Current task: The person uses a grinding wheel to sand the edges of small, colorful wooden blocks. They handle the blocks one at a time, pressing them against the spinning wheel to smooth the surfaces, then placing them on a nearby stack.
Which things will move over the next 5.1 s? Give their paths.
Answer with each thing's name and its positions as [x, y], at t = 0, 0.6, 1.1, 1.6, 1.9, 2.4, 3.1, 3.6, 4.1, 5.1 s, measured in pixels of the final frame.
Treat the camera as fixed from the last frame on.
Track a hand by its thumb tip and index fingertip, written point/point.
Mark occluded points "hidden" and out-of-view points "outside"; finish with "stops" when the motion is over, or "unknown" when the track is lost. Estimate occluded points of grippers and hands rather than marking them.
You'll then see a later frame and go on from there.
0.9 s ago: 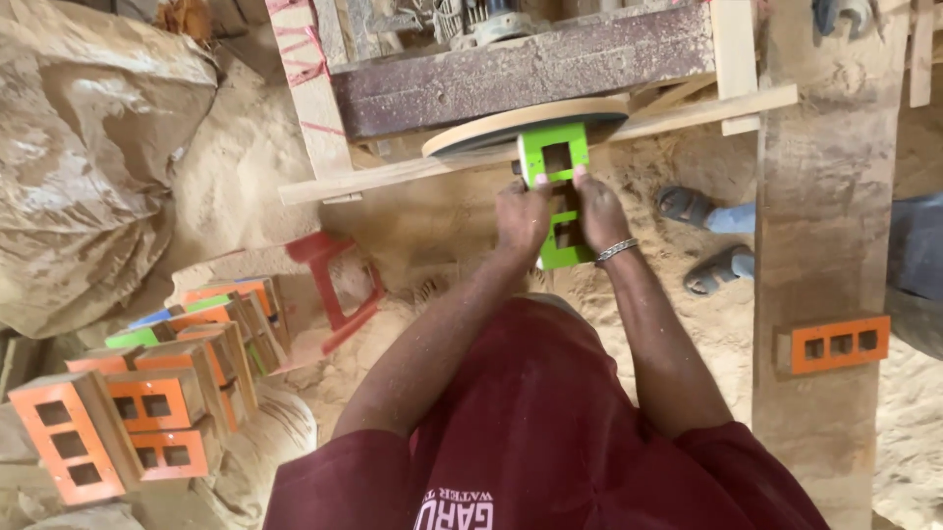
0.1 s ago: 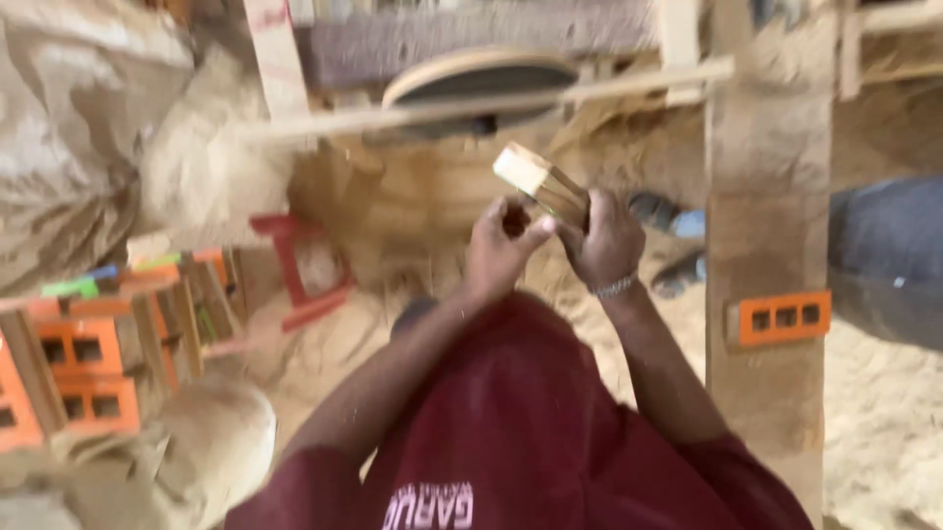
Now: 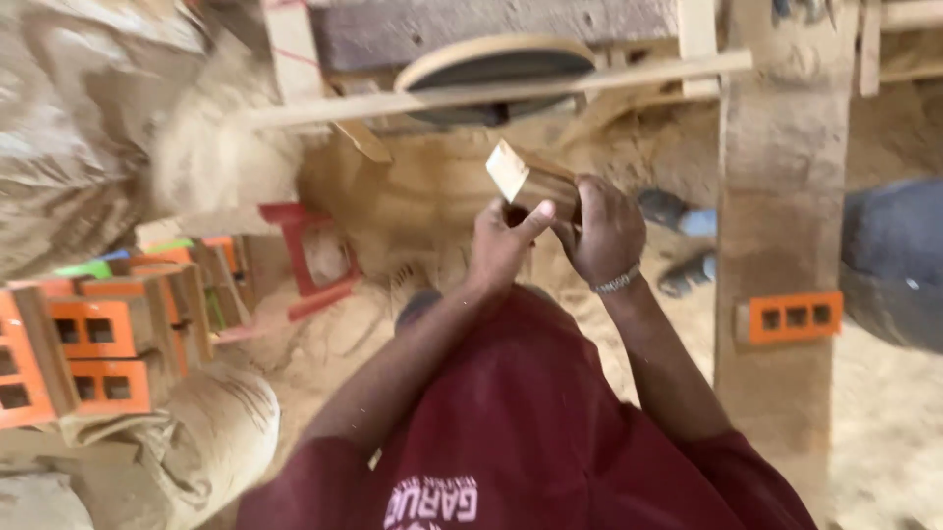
green wooden block with square holes: [538, 183] [499, 127] [509, 78] [580, 67] [616, 76] [788, 398] [769, 422] [777, 448] stops
orange wooden block with square holes: [24, 358] [24, 358] [24, 358] [24, 358] [24, 358] [24, 358] [24, 358] [24, 358] outside [500, 253]
left hand: [544, 212]/[535, 212] [453, 131]/[470, 131] [479, 86]/[489, 91] [549, 80]/[560, 92] [587, 52]/[596, 58] [545, 271]/[543, 279] [462, 265]/[455, 278] [165, 329]/[137, 327] [58, 405]/[35, 423] [463, 260]/[471, 254]
right hand: [543, 216]/[577, 179] [562, 129]/[536, 130] [561, 76]/[546, 88] [634, 66]/[617, 78] [670, 59]/[648, 74] [811, 385]/[804, 388] [791, 381]/[791, 391] [560, 303]/[568, 294] [492, 309]/[498, 292] [559, 274]/[545, 262]

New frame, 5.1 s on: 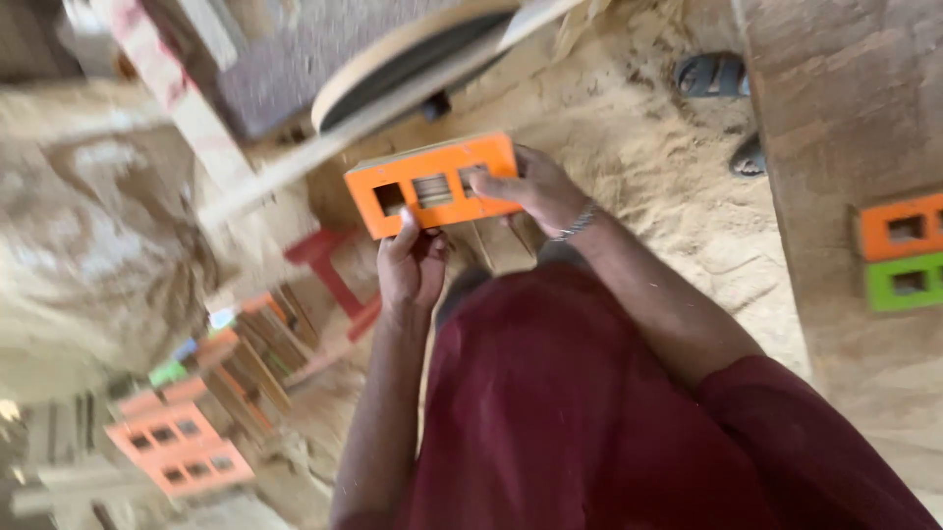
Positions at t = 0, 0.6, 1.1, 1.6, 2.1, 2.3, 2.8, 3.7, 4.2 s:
orange wooden block with square holes: [433, 185] [397, 126] [387, 120] [403, 103] [498, 125] [498, 165] [496, 179] [483, 208] [467, 206]
left hand: [399, 209]/[406, 199] [395, 155]/[401, 151] [397, 140]/[409, 139] [417, 121]/[426, 115] [489, 148]/[489, 129] [489, 205]/[476, 162] [496, 209]/[485, 158] [513, 221]/[490, 179] [489, 179]/[487, 159]
right hand: [485, 182]/[478, 174] [470, 92]/[474, 134] [481, 73]/[481, 116] [506, 48]/[503, 97] [580, 112]/[579, 86] [577, 165]/[578, 114] [529, 193]/[546, 137] [546, 194]/[557, 156] [533, 169]/[528, 161]

